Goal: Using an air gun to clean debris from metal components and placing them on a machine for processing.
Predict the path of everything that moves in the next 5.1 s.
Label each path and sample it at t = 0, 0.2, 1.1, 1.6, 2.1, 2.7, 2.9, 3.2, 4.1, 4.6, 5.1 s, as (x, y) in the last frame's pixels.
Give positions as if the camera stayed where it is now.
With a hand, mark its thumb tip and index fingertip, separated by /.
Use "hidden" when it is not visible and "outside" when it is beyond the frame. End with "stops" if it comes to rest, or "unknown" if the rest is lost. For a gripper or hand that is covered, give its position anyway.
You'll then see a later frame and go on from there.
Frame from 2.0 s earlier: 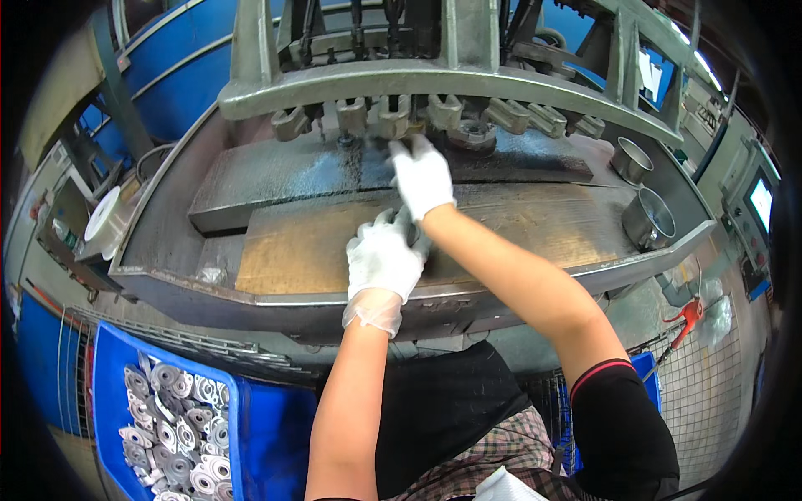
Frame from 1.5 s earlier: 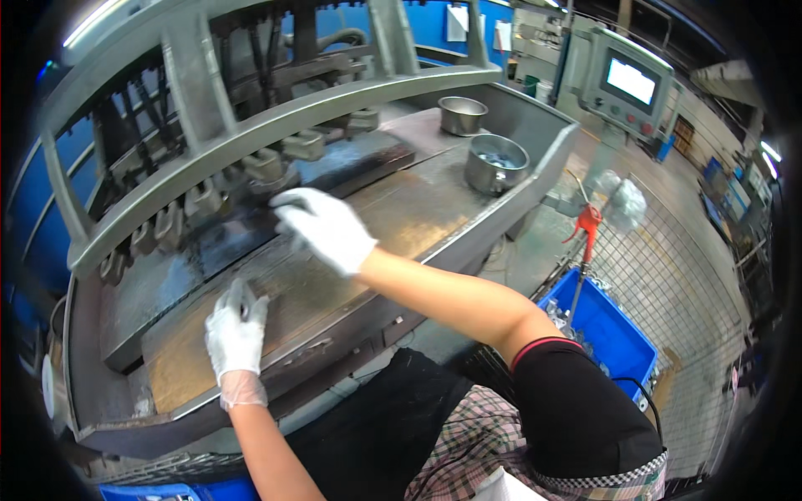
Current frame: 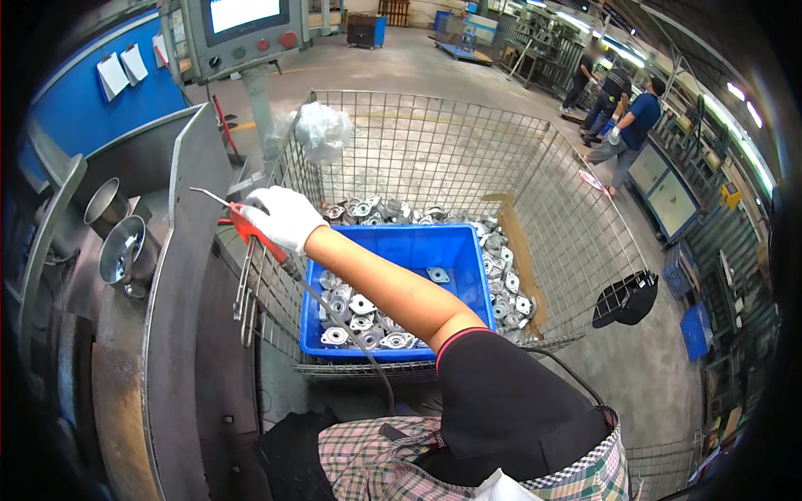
red air gun: (246, 225) (246, 221) (194, 373) (290, 500) outside outside outside outside outside outside outside
right hand: (244, 210)/(253, 210) (247, 230)/(250, 214) (210, 390)/(203, 379) outside/(287, 493) outside/(287, 500) outside/(288, 499) unknown

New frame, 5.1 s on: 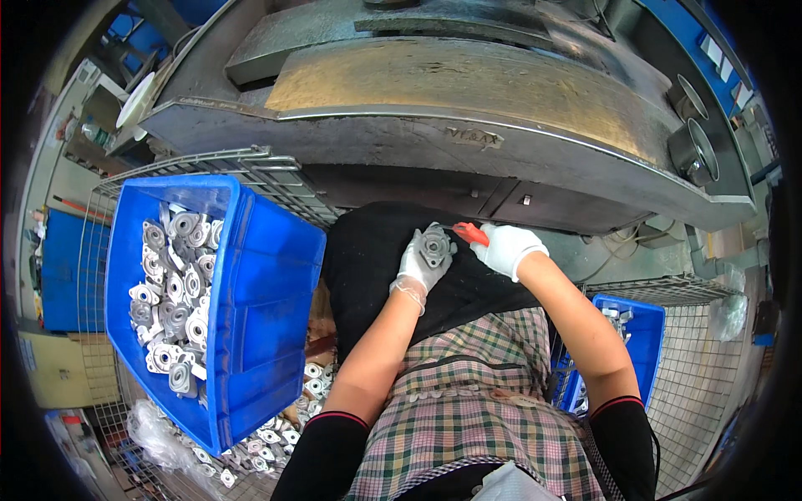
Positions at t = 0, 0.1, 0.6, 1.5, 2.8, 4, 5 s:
red air gun: (470, 233) (475, 234) (481, 235) (479, 237) (493, 267) (714, 277) (714, 277)
oval cast metal flange: (434, 245) (432, 245) (432, 245) (433, 246) (434, 244) (546, 287) hidden
left hand: (416, 229)/(435, 224) (413, 230)/(432, 224) (414, 229)/(432, 225) (414, 229)/(434, 225) (414, 228)/(437, 224) (546, 266)/(541, 266) (202, 337)/(184, 310)
right hand: (476, 245)/(488, 239) (481, 246)/(492, 241) (487, 248)/(497, 244) (485, 249)/(495, 245) (501, 284)/(511, 273) (564, 298)/(568, 270) (504, 118)/(492, 103)

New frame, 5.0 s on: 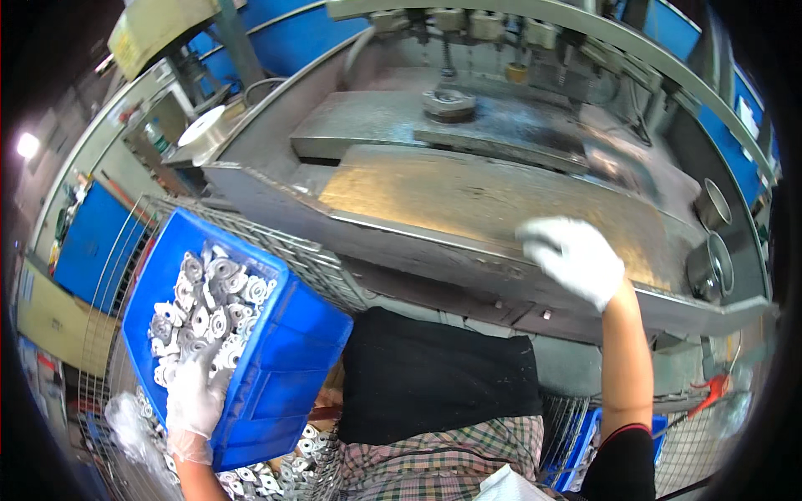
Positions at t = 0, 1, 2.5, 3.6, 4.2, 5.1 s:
oval cast metal flange: (449, 100) (500, 140) (573, 199) (556, 215) (567, 218) (446, 326)
oval cast metal flange: hidden (263, 329) (462, 98) stops
left hand: (224, 375)/(213, 347) (267, 355)/(275, 314) (452, 104)/(444, 97) (528, 241)/(515, 199) (555, 219)/(539, 182) (422, 290)/(433, 301)
right hand: (534, 251)/(527, 234) (549, 147)/(543, 133) (565, 236)/(566, 230) (572, 220)/(571, 212) (576, 250)/(574, 238) (703, 390)/(709, 384)

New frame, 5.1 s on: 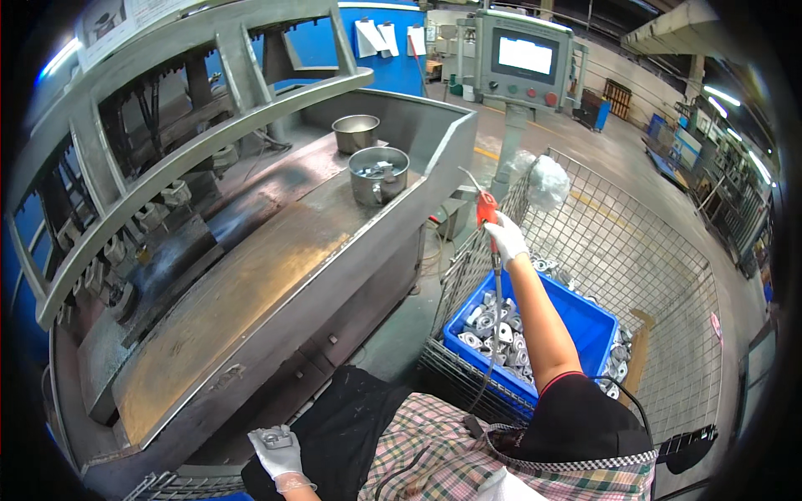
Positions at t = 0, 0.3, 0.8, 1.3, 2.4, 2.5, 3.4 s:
red air gun: (486, 210) (375, 281) (323, 410) (315, 420) (293, 413) (281, 430) (289, 416)
left hand: (244, 436)/(258, 433) (254, 443)/(265, 446) (267, 429)/(279, 433) (260, 439)/(267, 432) (266, 443)/(268, 428) (273, 450)/(264, 436) (259, 445)/(267, 429)
right hand: (485, 223)/(486, 212) (387, 299)/(383, 295) (331, 417)/(344, 411) (327, 426)/(339, 418) (298, 427)/(310, 420) (291, 436)/(303, 428) (298, 423)/(309, 416)

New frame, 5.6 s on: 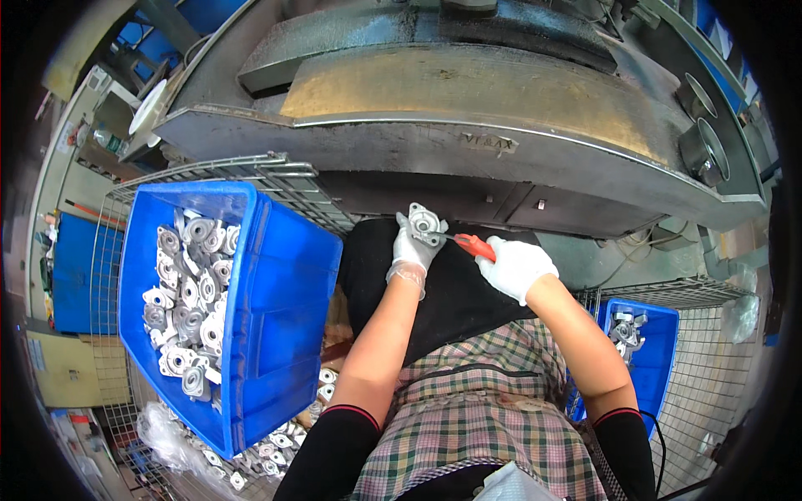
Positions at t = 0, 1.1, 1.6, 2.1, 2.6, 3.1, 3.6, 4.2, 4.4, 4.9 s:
red air gun: (472, 245) (455, 256) (623, 229) (723, 269) stops
small dark brush: hidden hidden hidden (712, 147) (712, 147) (712, 147) (714, 146) outside outside outside
oval cast metal flange: (425, 225) (399, 228) (436, 230) (445, 54) (462, 70) (463, 89) (465, 86) (478, 90) stops
left hand: (402, 213)/(426, 205) (373, 221)/(397, 212) (416, 208)/(438, 200) (454, 78)/(449, 37) (476, 82)/(464, 49) (475, 102)/(467, 69) (478, 100)/(469, 67) (490, 101)/(477, 70) stops
right hand: (483, 258)/(496, 254) (465, 270)/(478, 264) (613, 248)/(618, 235) (715, 272)/(719, 280) (706, 171)/(716, 159) (732, 158)/(732, 157) (727, 158)/(728, 154) outside outside outside

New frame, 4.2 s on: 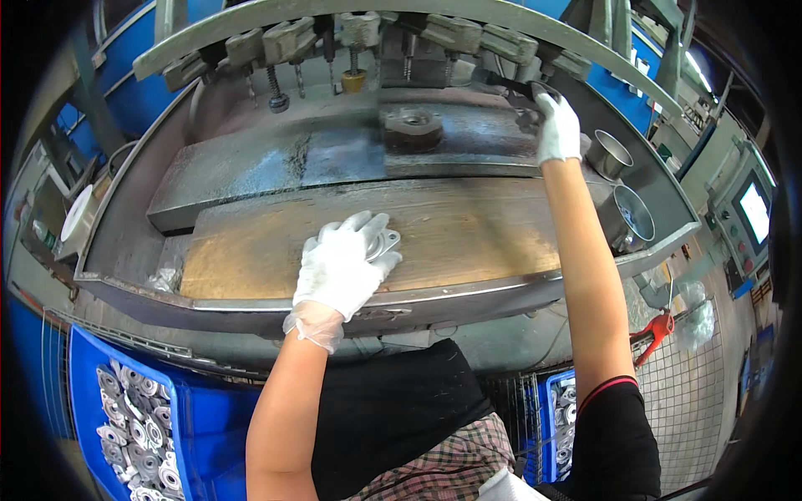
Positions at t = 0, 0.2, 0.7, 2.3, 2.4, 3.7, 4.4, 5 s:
red air gun: (658, 329) (658, 329) (658, 329) (658, 329) (658, 329) (658, 329) (653, 319) (621, 312)
small dark brush: (516, 85) (499, 82) (456, 98) (272, 148) (262, 148) (625, 215) (625, 215) hidden
oval cast metal flange: (378, 244) (380, 243) (383, 242) hidden hidden (388, 234) (392, 227) (364, 371)
left hand: (391, 257)/(377, 220) (391, 256)/(378, 220) (391, 254)/(379, 220) (374, 253)/(369, 233) (374, 254)/(368, 234) (394, 252)/(385, 212) (412, 231)/(387, 203) (335, 360)/(366, 352)
right hand: (538, 87)/(530, 85) (527, 84)/(519, 83) (475, 100)/(474, 98) (275, 153)/(288, 152) (265, 153)/(276, 152) (672, 262)/(674, 250) (660, 312)/(659, 308) (624, 315)/(615, 309)

